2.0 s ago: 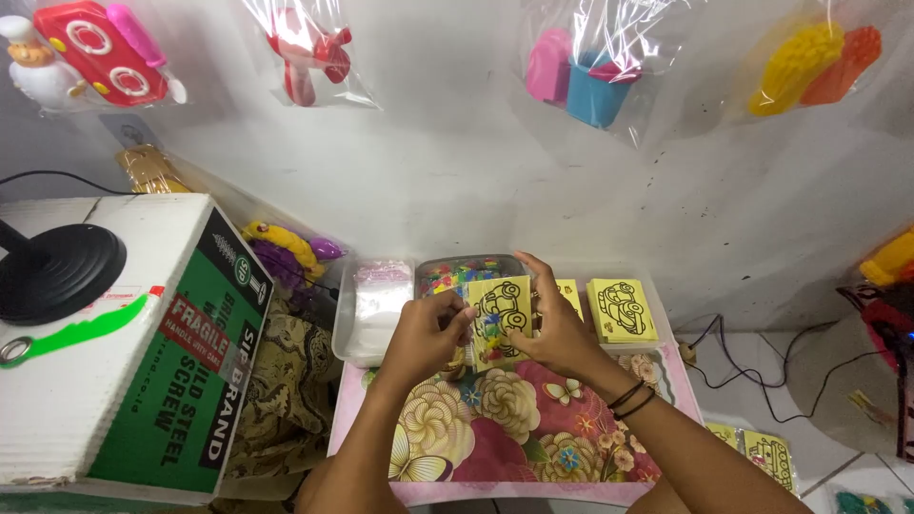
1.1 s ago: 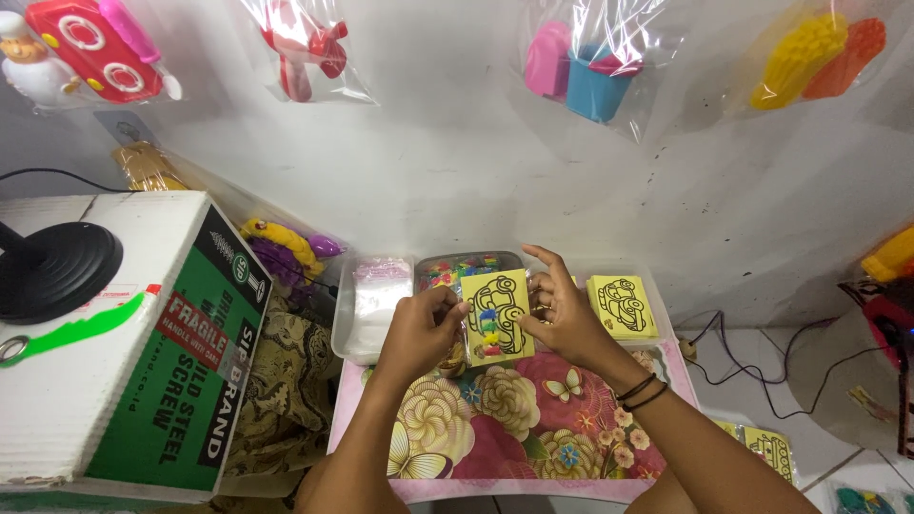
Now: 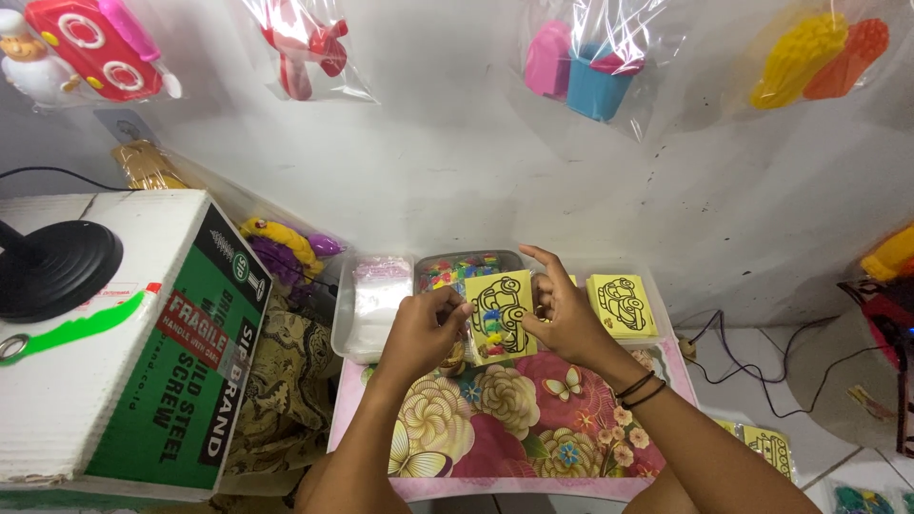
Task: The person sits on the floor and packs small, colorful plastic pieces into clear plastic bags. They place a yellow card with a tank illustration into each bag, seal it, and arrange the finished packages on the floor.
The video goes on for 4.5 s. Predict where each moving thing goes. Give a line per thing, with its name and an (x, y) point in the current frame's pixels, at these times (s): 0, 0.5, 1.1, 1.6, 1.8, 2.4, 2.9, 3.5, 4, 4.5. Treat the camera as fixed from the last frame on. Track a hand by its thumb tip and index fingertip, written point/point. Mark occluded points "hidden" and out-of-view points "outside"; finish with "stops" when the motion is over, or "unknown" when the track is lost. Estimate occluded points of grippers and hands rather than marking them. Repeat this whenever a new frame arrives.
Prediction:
right hand: (529, 321)/(520, 242) (536, 314)/(528, 245) (531, 314)/(529, 246) (527, 316)/(527, 247) (527, 316)/(527, 248) (531, 308)/(528, 254) (531, 309)/(527, 255) (533, 308)/(528, 254) (528, 303)/(527, 256) (531, 294)/(525, 291)

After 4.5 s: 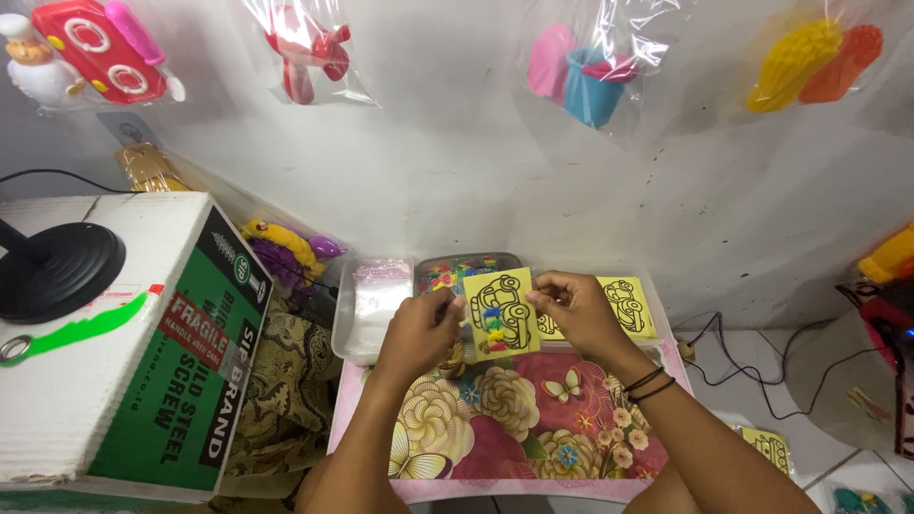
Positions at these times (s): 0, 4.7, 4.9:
bagged yellow car card with colorful pieces: (501, 314) outside outside
right hand: (531, 295)/(525, 293) outside outside

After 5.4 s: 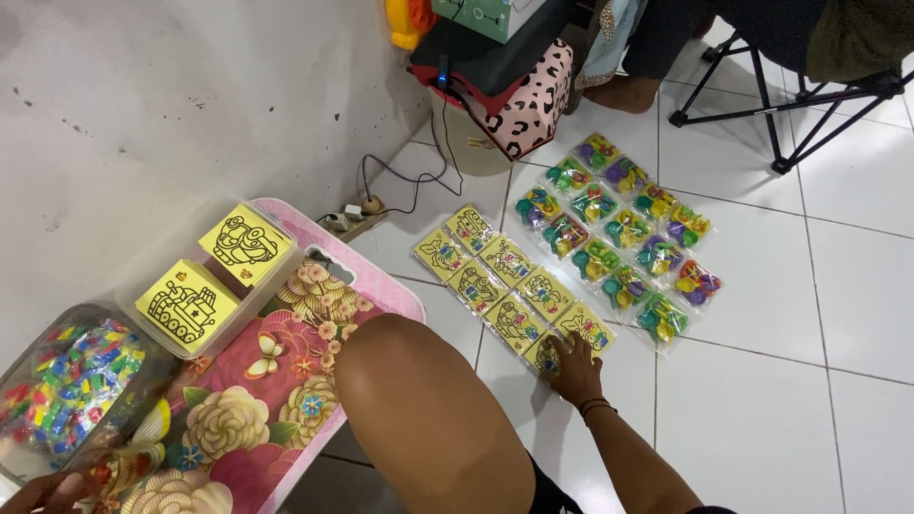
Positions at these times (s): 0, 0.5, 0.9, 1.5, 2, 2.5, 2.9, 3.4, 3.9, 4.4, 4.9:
clear plastic bag: hidden hidden (16, 495) (16, 495) (16, 495) (16, 495) outside (63, 422) (55, 403) (31, 428) (35, 419)
left hand: (86, 483)/(89, 469) (80, 480)/(84, 478) (74, 487)/(90, 479) (44, 510)/(57, 493) (116, 473)/(115, 483) (116, 467)/(99, 475) (24, 511)/outside (110, 479)/(107, 449) outside/(6, 455) outside/(15, 450) outside/(14, 480)
right hand: (545, 375)/(551, 338) (543, 329)/(548, 303) (393, 257)/(396, 220) (242, 467)/(262, 416) (261, 456)/(274, 420) (265, 466)/(280, 429) (175, 471)/(223, 431) (101, 381)/(110, 358) (116, 327)/(116, 323) (74, 344)/(75, 351) (87, 337)/(100, 351)

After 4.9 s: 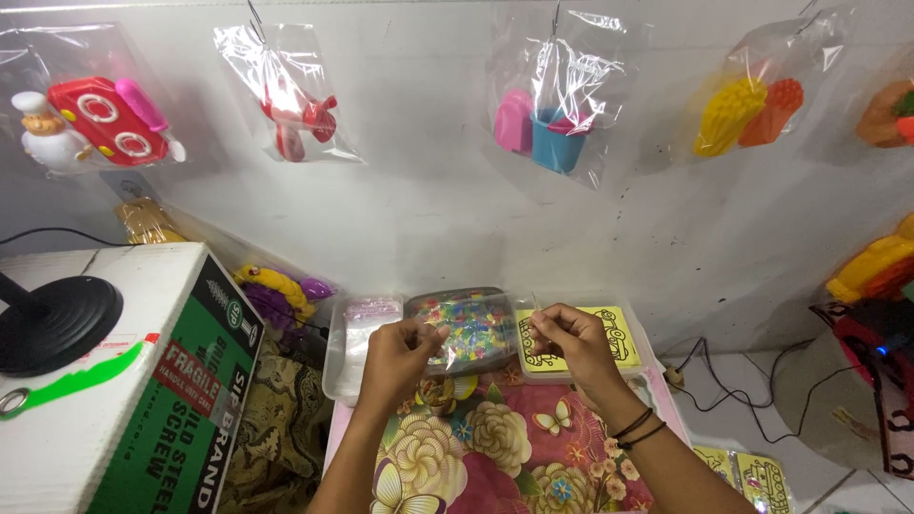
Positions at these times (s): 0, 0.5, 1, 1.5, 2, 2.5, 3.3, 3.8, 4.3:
clear plastic bag: (483, 334) (493, 339) (482, 336) (480, 336) (479, 334) (485, 335) (412, 279) (415, 281) (418, 291)
left hand: (443, 334)/(438, 350) (458, 339)/(459, 351) (423, 306)/(458, 342) (421, 306)/(455, 344) (417, 304)/(454, 338) (470, 331)/(466, 341) (401, 300)/(404, 314) (402, 302)/(405, 313) (409, 306)/(413, 314)
right hand: (537, 316)/(530, 327) (527, 328)/(498, 329) (533, 327)/(496, 323) (543, 317)/(500, 311) (540, 319)/(505, 295) (541, 315)/(495, 313) (579, 348)/(583, 304) (552, 331)/(563, 340) (543, 340)/(565, 319)

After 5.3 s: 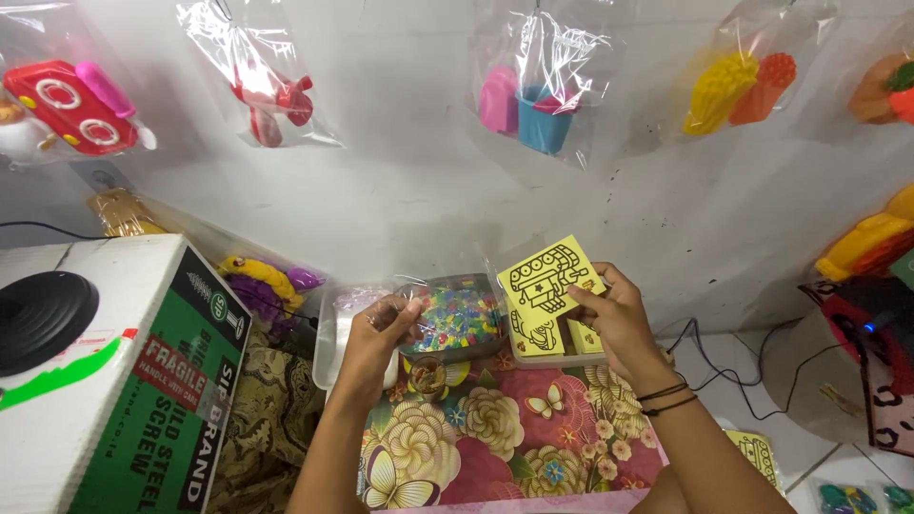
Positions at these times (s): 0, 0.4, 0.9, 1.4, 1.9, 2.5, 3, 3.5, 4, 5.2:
yellow tank card: (551, 281) (557, 282) (549, 300) (546, 322) (540, 335) (538, 343) (533, 350) (512, 328) (488, 327) (455, 321)
clear plastic bag: (450, 293) (453, 295) (450, 300) (455, 307) (475, 320) (491, 341) (496, 343) (514, 328) (509, 324) (492, 314)
left hand: (415, 305)/(418, 315) (427, 310)/(425, 322) (423, 311)/(422, 322) (428, 315)/(429, 323) (442, 327)/(446, 335) (460, 343)/(466, 349) (458, 340)/(468, 347) (467, 350)/(475, 342) (470, 353)/(475, 341) (466, 345)/(464, 337)
right hand: (572, 289)/(576, 274) (575, 293)/(582, 269) (573, 296)/(579, 271) (564, 298)/(558, 279) (550, 309)/(544, 289) (541, 318)/(535, 299) (532, 332)/(529, 298) (541, 314)/(554, 261) (539, 315)/(547, 263) (535, 319)/(538, 277)

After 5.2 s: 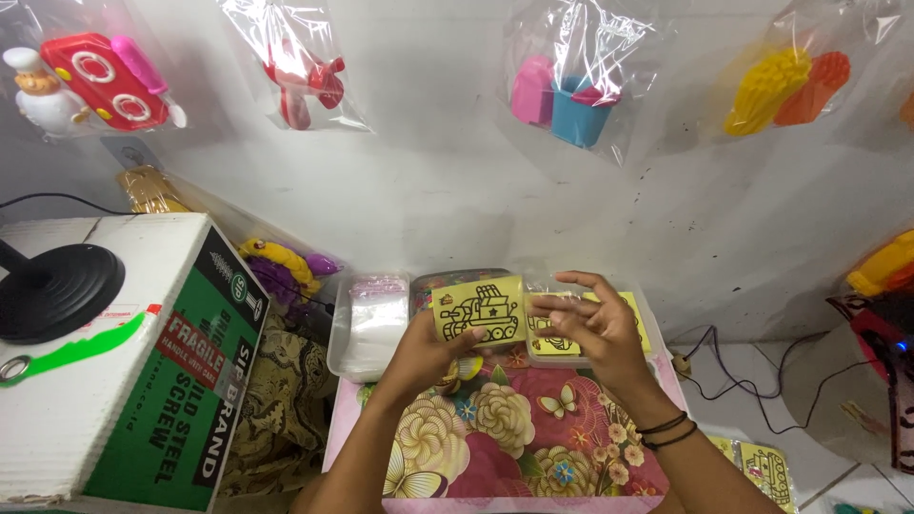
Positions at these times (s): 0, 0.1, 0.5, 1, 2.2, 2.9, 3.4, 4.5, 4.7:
yellow tank card: (480, 313) (475, 312) (473, 314) (485, 320) (510, 326) (504, 326) (491, 319) (475, 327) (471, 324)
clear plastic bag: (511, 308) (508, 306) (510, 307) (520, 317) (539, 324) (534, 326) (517, 318) (506, 324) (504, 321)
left hand: (484, 338)/(481, 330) (480, 336)/(478, 327) (476, 331)/(474, 322) (483, 346)/(482, 336) (476, 328)/(482, 311) (477, 328)/(482, 309) (467, 325)/(472, 303) (474, 320)/(475, 313) (469, 317)/(471, 313)
right hand: (556, 317)/(560, 274) (573, 305)/(577, 270) (590, 300)/(585, 287) (561, 318)/(549, 305) (550, 322)/(551, 331) (541, 328)/(538, 337) (619, 271)/(547, 296) (551, 331)/(529, 309) (549, 338)/(526, 311)

